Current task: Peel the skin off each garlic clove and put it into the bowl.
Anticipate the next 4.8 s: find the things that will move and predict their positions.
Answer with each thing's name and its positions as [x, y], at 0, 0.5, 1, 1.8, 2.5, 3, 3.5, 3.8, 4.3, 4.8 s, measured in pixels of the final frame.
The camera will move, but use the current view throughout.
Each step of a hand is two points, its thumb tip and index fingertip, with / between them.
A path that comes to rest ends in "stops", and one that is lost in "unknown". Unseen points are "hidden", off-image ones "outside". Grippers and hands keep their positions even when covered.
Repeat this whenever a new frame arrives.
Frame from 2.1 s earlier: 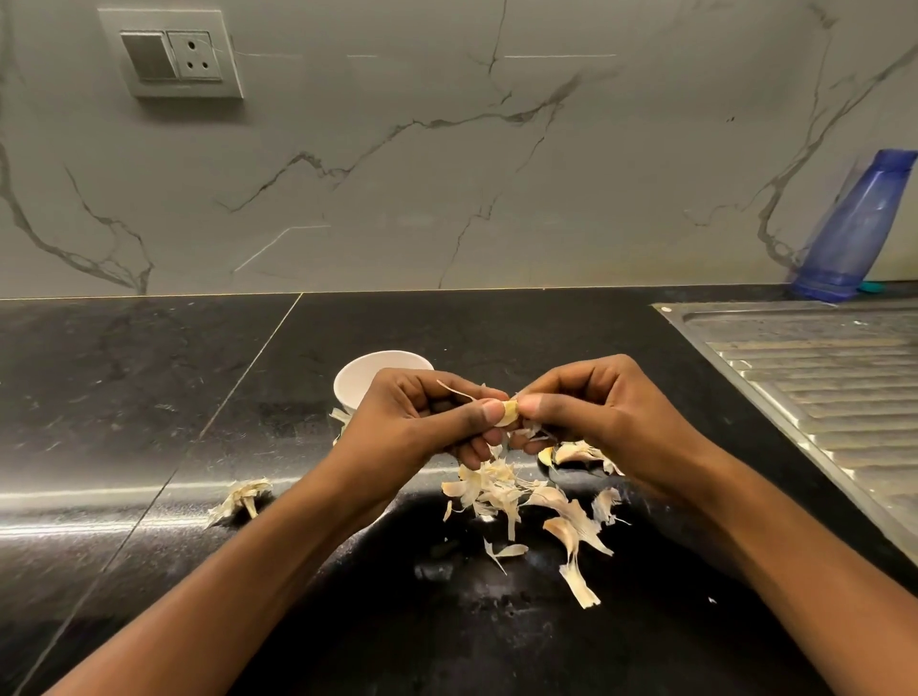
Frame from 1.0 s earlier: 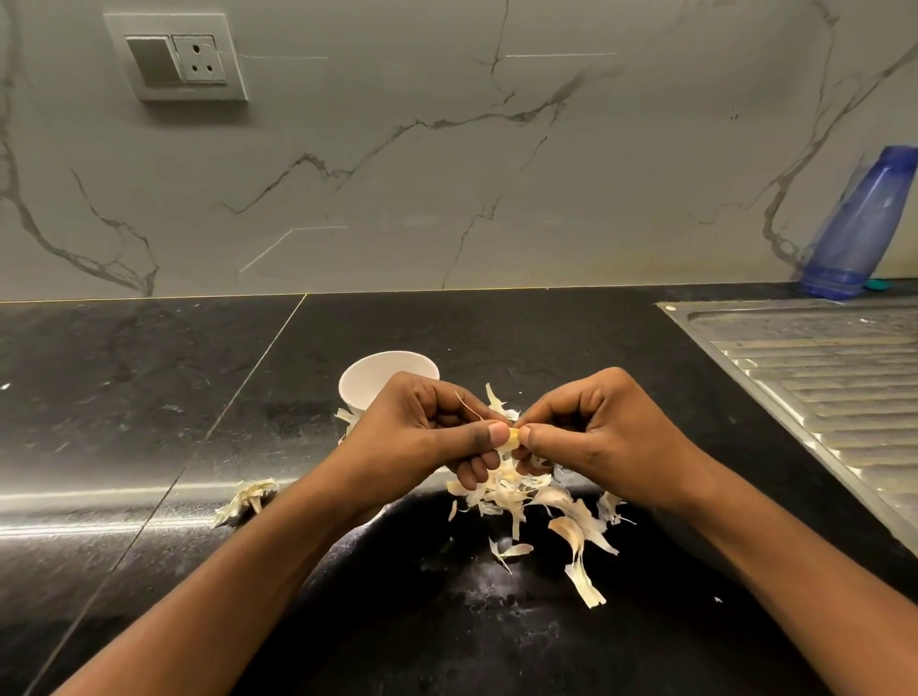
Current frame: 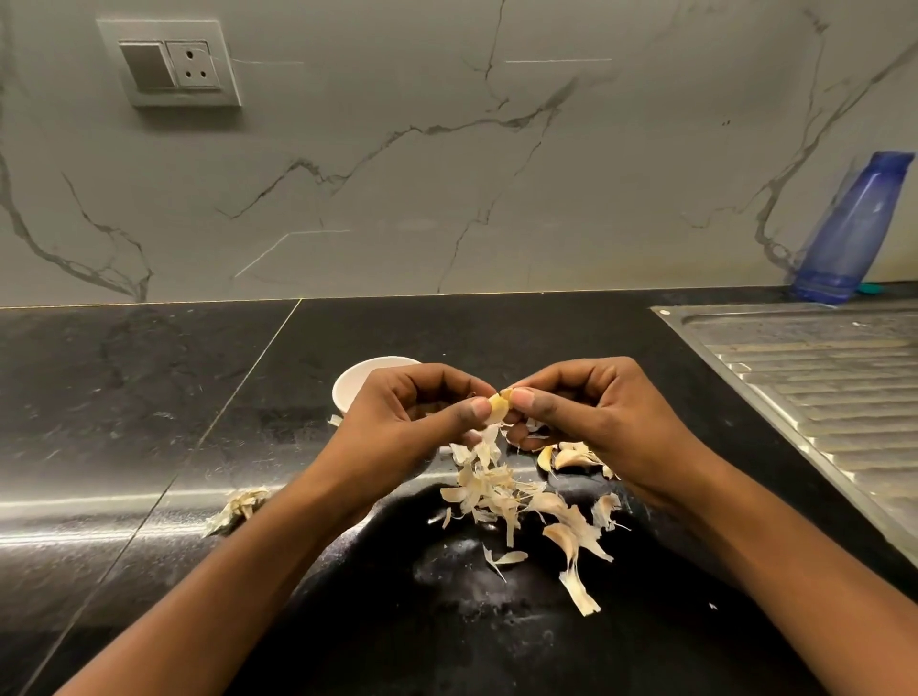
garlic clove: [496, 408] [495, 417] [496, 415] [470, 387] [484, 399] [500, 413] [494, 396] [484, 390] [500, 412] [502, 412]
left hand: [478, 410]/[487, 398] [487, 426]/[494, 399] [496, 434]/[495, 403] [469, 402]/[469, 377] [472, 404]/[471, 391] [481, 420]/[492, 408] [471, 409]/[495, 390] [470, 406]/[485, 378] [492, 427]/[510, 392] [493, 422]/[509, 392]
right hand: [529, 402]/[510, 394] [518, 404]/[504, 405] [517, 401]/[503, 403] [531, 400]/[518, 410] [502, 434]/[503, 410] [524, 415]/[510, 410] [526, 400]/[516, 407] [515, 418]/[510, 419] [511, 416]/[505, 418] [518, 424]/[510, 421]

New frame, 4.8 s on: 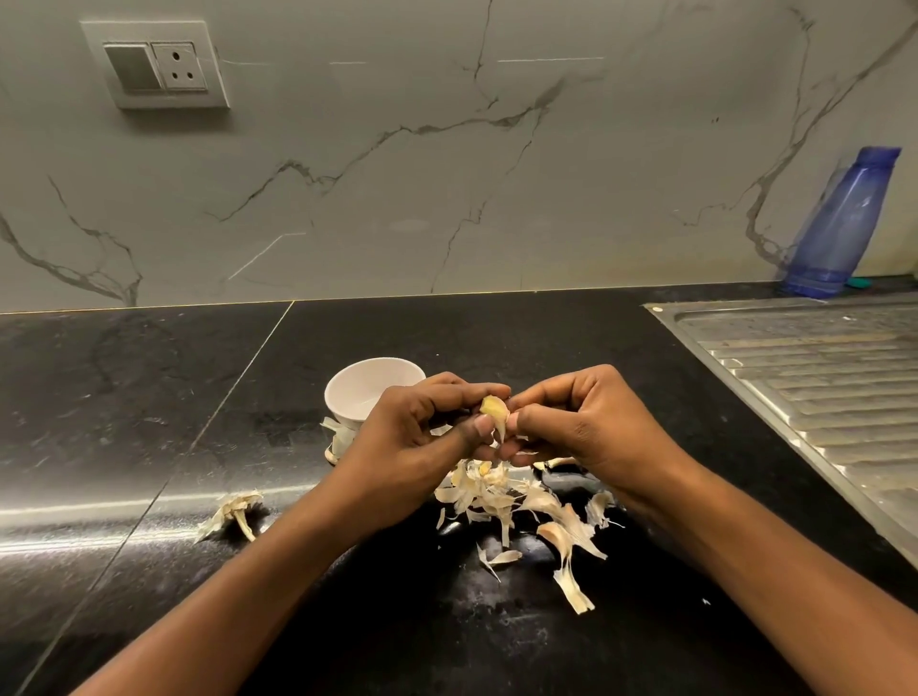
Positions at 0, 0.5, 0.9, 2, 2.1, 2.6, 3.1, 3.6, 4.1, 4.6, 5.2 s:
garlic clove: [495, 412] [490, 400] [485, 397] [481, 413] [483, 417] [487, 418] [494, 428] [491, 420] [475, 399] [485, 418] [491, 414]
left hand: [486, 422]/[501, 392] [477, 415]/[491, 383] [485, 418]/[487, 382] [472, 417]/[490, 386] [479, 422]/[495, 390] [480, 422]/[491, 412] [486, 430]/[499, 416] [485, 433]/[493, 400] [467, 411]/[470, 389] [482, 429]/[483, 404] [478, 424]/[482, 397]
right hand: [511, 423]/[503, 421] [524, 398]/[502, 400] [509, 410]/[506, 397] [513, 413]/[504, 407] [506, 427]/[498, 417] [502, 423]/[500, 420] [498, 425]/[505, 435] [510, 409]/[507, 414] [517, 408]/[519, 404] [502, 425]/[498, 421] [513, 412]/[514, 419]

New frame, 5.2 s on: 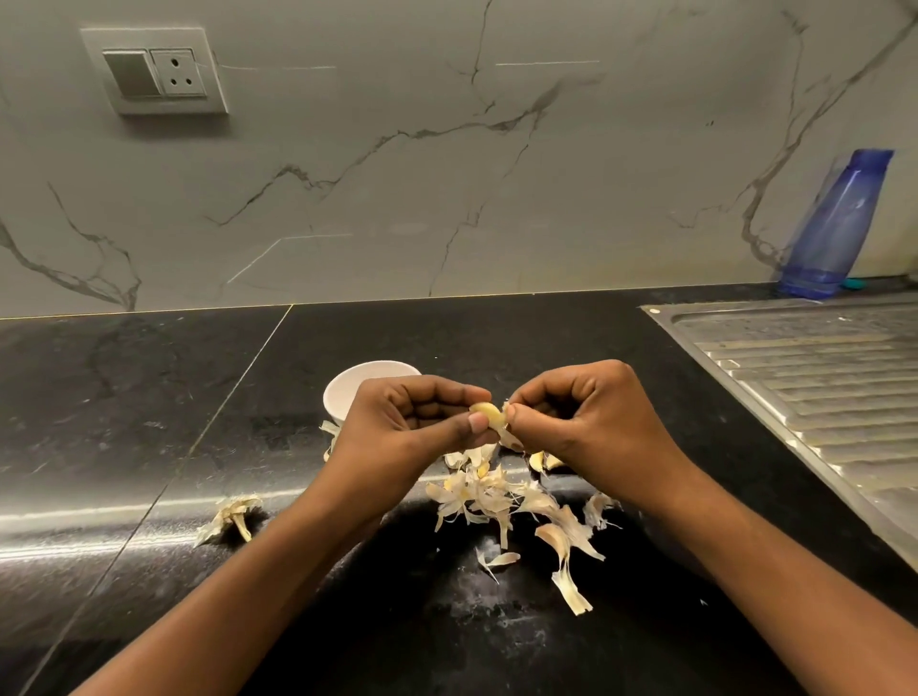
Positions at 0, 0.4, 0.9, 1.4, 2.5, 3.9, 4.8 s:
garlic clove: [489, 416] [480, 401] [479, 406] [492, 410] [477, 394] [375, 404] [359, 414]
left hand: [476, 426]/[480, 399] [470, 416]/[473, 389] [476, 416]/[477, 384] [474, 419]/[490, 404] [467, 408]/[479, 382] [371, 361]/[366, 363] [489, 436]/[492, 415]
right hand: [511, 414]/[512, 421] [519, 414]/[508, 404] [504, 426]/[498, 418] [519, 415]/[515, 421] [536, 388]/[526, 401] [523, 435]/[502, 443] [503, 434]/[496, 427]

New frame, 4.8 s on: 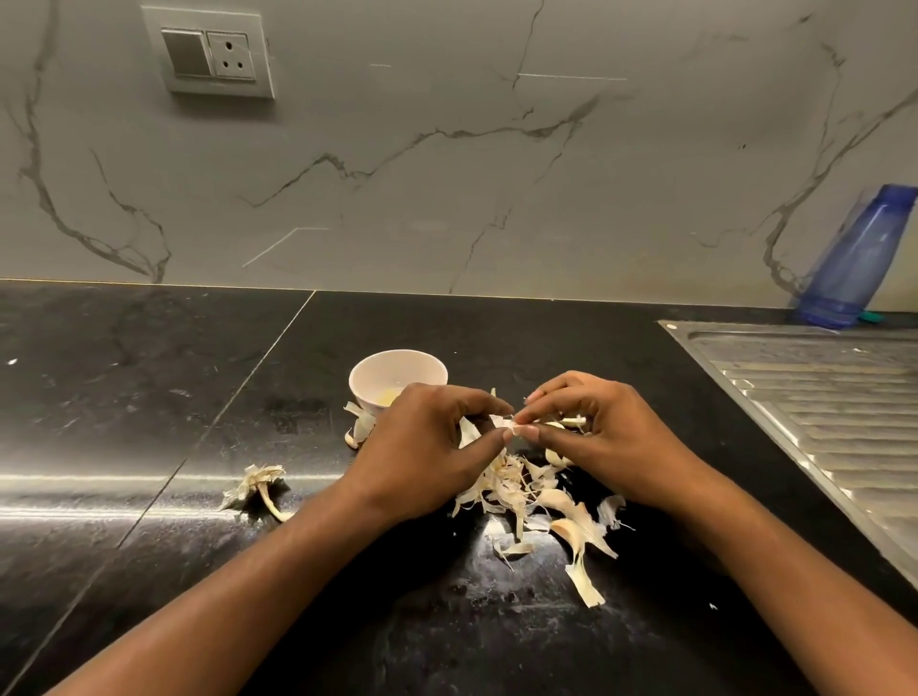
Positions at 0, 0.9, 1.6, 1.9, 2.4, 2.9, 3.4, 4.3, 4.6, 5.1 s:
garlic clove: [509, 428] [516, 401] [516, 417] [521, 424] [520, 426] [521, 424] [522, 424] [505, 415] [508, 420] [514, 420]
left hand: [511, 429]/[515, 409] [511, 406]/[512, 405] [509, 424]/[519, 409] [511, 428]/[519, 414] [509, 429]/[517, 420] [509, 428]/[516, 416] [510, 430]/[517, 421] [492, 428]/[509, 419] [503, 426]/[511, 420] [516, 435]/[522, 430]
right hand: [524, 429]/[517, 421] [535, 406]/[526, 395] [518, 420]/[514, 422] [527, 422]/[523, 426] [529, 432]/[523, 429] [538, 434]/[524, 424] [534, 429]/[527, 428] [540, 412]/[541, 416] [530, 429]/[523, 421] [522, 428]/[521, 434]

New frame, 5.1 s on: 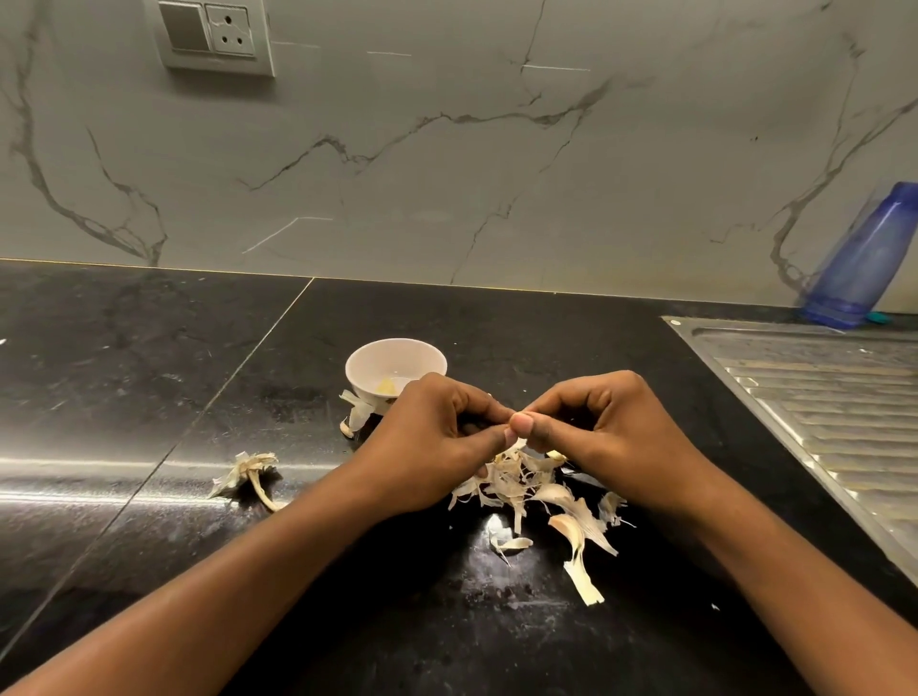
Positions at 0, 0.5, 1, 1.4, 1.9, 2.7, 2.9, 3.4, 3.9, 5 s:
garlic clove: [514, 412] [519, 413] [520, 404] [516, 408] [517, 400] [496, 379] [496, 378] [504, 387] [516, 393] [507, 394]
left hand: [516, 427]/[522, 423] [511, 417]/[521, 413] [512, 418]/[520, 395] [513, 414]/[516, 401] [507, 410]/[511, 388] [481, 382]/[481, 376] [478, 380]/[478, 376] [488, 389]/[486, 384] [511, 404]/[513, 388] [502, 404]/[508, 380]
right hand: [522, 421]/[521, 427] [532, 395]/[520, 412] [535, 391]/[530, 404] [526, 401]/[522, 412] [535, 385]/[529, 395] [549, 374]/[544, 394] [551, 374]/[547, 391] [527, 425]/[528, 406] [535, 398]/[525, 392] [532, 403]/[522, 399]

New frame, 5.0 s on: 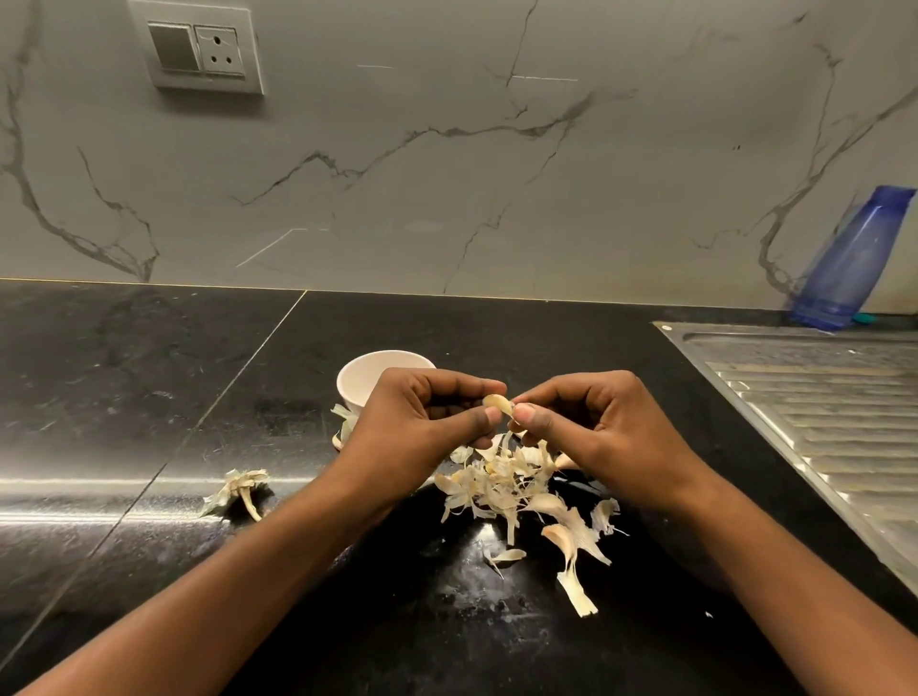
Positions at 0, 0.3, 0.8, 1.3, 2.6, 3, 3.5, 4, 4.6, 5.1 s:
garlic clove: [498, 405] [505, 407] [510, 421] [509, 425] [512, 418] [508, 413] [507, 415] [523, 408] stops
left hand: [493, 415]/[499, 390] [499, 421]/[507, 395] [499, 430]/[514, 408] [496, 430]/[513, 409] [493, 414]/[504, 404] [491, 408]/[500, 396] [506, 429]/[507, 405] [502, 414]/[518, 401] [502, 415]/[511, 396] [496, 414]/[510, 401]
right hand: [523, 413]/[513, 409] [513, 423]/[510, 424] [522, 424]/[515, 433] [522, 423]/[518, 435] [524, 412]/[525, 425] [527, 428]/[520, 416] [524, 425]/[519, 421] [536, 412]/[535, 414] stops

